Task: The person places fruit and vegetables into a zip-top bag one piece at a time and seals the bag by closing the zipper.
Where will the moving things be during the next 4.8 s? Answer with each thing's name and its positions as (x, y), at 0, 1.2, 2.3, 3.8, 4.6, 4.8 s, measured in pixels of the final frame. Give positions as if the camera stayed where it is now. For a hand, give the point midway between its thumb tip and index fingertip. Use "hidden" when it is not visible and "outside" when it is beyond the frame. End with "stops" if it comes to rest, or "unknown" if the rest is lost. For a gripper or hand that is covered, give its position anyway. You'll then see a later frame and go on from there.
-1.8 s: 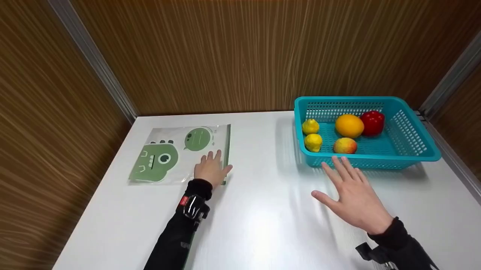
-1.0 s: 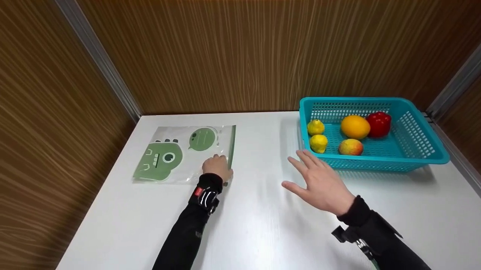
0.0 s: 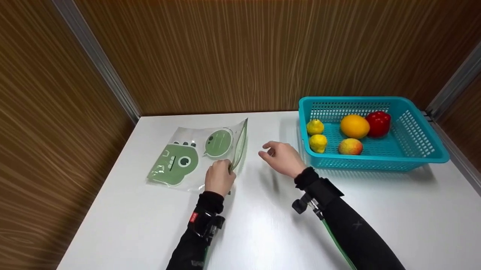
clear zip-top bag with green dinosaur print: (201, 155) (210, 157) (215, 156) (213, 153) stops
left hand: (234, 171) (245, 177) (235, 161) (224, 154) stops
right hand: (265, 149) (254, 148) (262, 153) (260, 160) (267, 158) (273, 157)

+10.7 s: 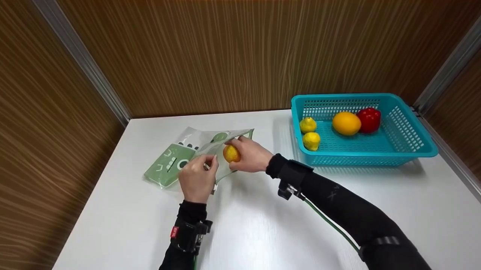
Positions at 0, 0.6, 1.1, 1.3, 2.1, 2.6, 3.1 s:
red and yellow peach: (233, 153) (224, 156) stops
right hand: (232, 154) (226, 160) (224, 165) (226, 165) (237, 166) (255, 161) (280, 142)

